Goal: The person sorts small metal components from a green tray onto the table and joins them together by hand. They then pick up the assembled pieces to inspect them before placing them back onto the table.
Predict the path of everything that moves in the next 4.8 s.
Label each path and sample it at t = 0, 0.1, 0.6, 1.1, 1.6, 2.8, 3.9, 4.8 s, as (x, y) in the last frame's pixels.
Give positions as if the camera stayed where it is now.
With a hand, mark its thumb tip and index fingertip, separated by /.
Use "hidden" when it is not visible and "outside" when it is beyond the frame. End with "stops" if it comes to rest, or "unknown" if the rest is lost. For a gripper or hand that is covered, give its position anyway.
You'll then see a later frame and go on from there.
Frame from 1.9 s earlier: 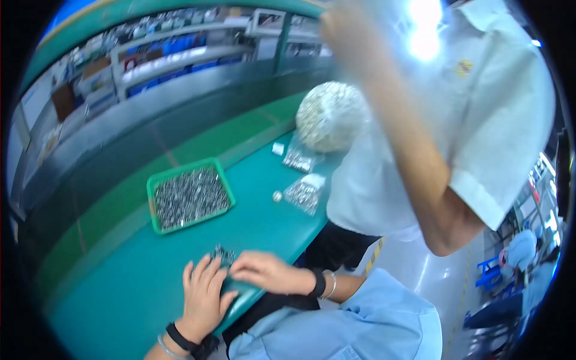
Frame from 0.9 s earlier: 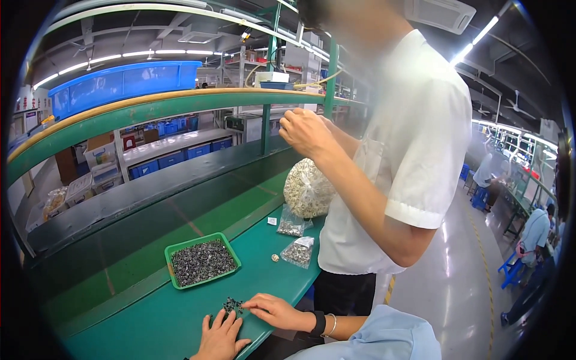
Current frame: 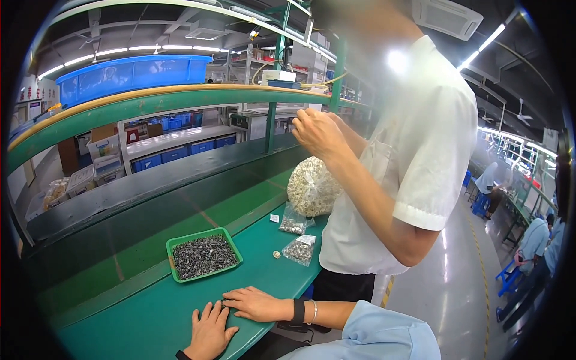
small dark metal component: hidden hidden hidden hidden hidden (232, 304) (228, 319) (225, 319)
left hand: (240, 332)/(228, 310) (240, 332)/(228, 311) (246, 331)/(235, 310) (244, 332)/(233, 310) (237, 328)/(226, 305) (228, 313)/(231, 311) (220, 318)/(231, 318) (220, 319)/(226, 319)
right hand: (238, 315)/(225, 302) (243, 313)/(230, 300) (251, 317)/(240, 307) (253, 312)/(244, 302) (256, 295)/(248, 288) (239, 310)/(218, 288) (233, 323)/(228, 314) (232, 321)/(227, 313)

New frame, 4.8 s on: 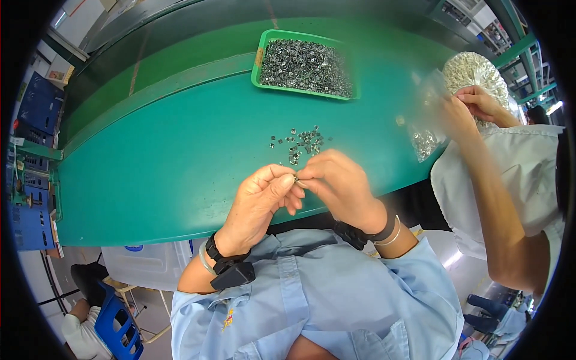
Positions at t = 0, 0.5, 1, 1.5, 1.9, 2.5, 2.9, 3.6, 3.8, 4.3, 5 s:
small dark metal component: (296, 178) (299, 184) (307, 184) (303, 186) (304, 188) (305, 170) (320, 100) hidden hidden hidden hidden
small dark metal component: hidden hidden hidden hidden hidden hidden hidden (303, 156) (294, 169) (295, 181) (292, 183)
left hand: (288, 177)/(296, 177) (289, 183)/(296, 184) (297, 179)/(300, 183) (290, 179)/(299, 183) (292, 181)/(296, 187) (287, 169)/(299, 170) (274, 175)/(283, 172) (284, 170)/(298, 169) (284, 174)/(299, 171) (283, 176)/(295, 178) (282, 183)/(292, 182)
right hand: (303, 183)/(304, 173) (305, 190)/(306, 181) (312, 185)/(313, 177) (308, 188)/(312, 180) (305, 190)/(309, 184) (313, 158)/(316, 154) (327, 101)/(327, 96) (311, 160)/(311, 149) (300, 173)/(301, 165) (299, 185)/(302, 175) (298, 189)/(299, 179)

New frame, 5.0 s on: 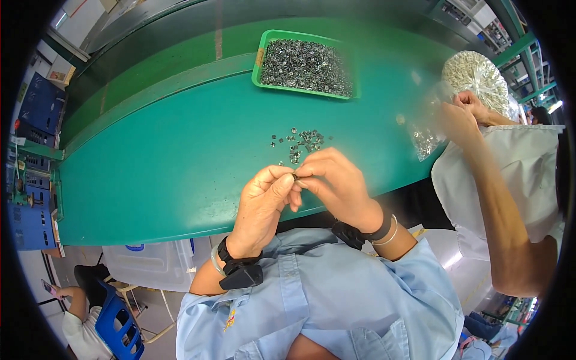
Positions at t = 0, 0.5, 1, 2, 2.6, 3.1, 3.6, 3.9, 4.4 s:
small dark metal component: (295, 177) (295, 183) (296, 186) (297, 169) (331, 138) hidden hidden hidden hidden
left hand: (285, 177)/(295, 176) (285, 181)/(293, 184) (282, 182)/(292, 184) (285, 164)/(295, 165) (277, 172)/(284, 168) (301, 178)/(311, 180) (278, 170)/(297, 175) (258, 151)/(294, 150) (259, 158)/(299, 150)
right hand: (301, 183)/(302, 172) (300, 187)/(302, 177) (300, 190)/(304, 182) (301, 173)/(306, 166) (339, 136)/(340, 128) (315, 182)/(315, 170) (362, 146)/(367, 138) (348, 98)/(349, 90) (292, 179)/(285, 167)

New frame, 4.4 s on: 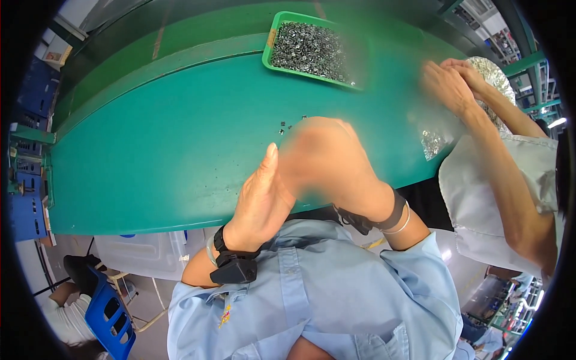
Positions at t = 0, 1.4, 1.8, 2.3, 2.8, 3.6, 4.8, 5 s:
small dark metal component: hidden (304, 169) (309, 177) (303, 177) (292, 181) hidden hidden hidden
left hand: (267, 144)/(310, 138) (295, 169)/(304, 169) (293, 177)/(301, 180) (291, 174)/(299, 178) (284, 173)/(290, 181) (293, 131)/(299, 131) (276, 136)/(280, 131) (271, 137)/(273, 133)
right hand: (300, 169)/(295, 156) (312, 176)/(314, 169) (314, 182)/(317, 172) (308, 182)/(312, 173) (300, 182)/(305, 176) (321, 114)/(325, 110) (370, 141)/(372, 122) (375, 139)/(375, 119)

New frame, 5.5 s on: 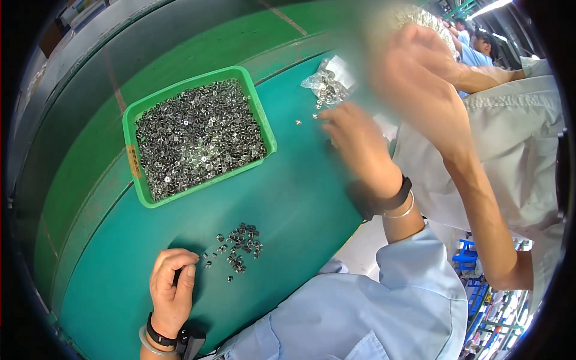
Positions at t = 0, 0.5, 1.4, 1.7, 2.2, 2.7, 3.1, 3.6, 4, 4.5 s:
small shiny silver component: (298, 121) (298, 123) (294, 145) (296, 160) (297, 183) (294, 188) (294, 189) (289, 174) (286, 178) (280, 180)
right hand: (329, 128)/(324, 114) (304, 124)/(306, 117) (296, 149)/(288, 134) (304, 157)/(290, 140) (306, 180)/(290, 154) (304, 185)/(286, 161) (306, 188)/(285, 166) (301, 193)/(299, 172) (295, 199)/(298, 181) (297, 202)/(295, 188)

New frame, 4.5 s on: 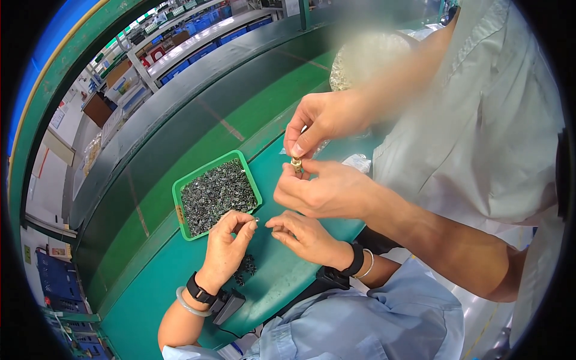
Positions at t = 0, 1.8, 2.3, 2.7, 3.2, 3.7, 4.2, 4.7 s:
small shiny silver component: (256, 220) (261, 222) (262, 215) (266, 222) (280, 206) (291, 194) (288, 196) (286, 195)
left hand: (253, 225)/(252, 225) (258, 228)/(256, 226) (259, 220)/(262, 220) (264, 228)/(264, 227) (244, 238)/(247, 233) (187, 266)/(190, 263) (191, 270)/(194, 267) (215, 274)/(215, 270)
right hand: (276, 235)/(271, 225) (277, 248)/(274, 241) (279, 224)/(277, 215) (274, 222)/(274, 217) (284, 205)/(285, 206) (295, 192)/(298, 190) (291, 202)/(288, 193) (258, 252)/(255, 247)

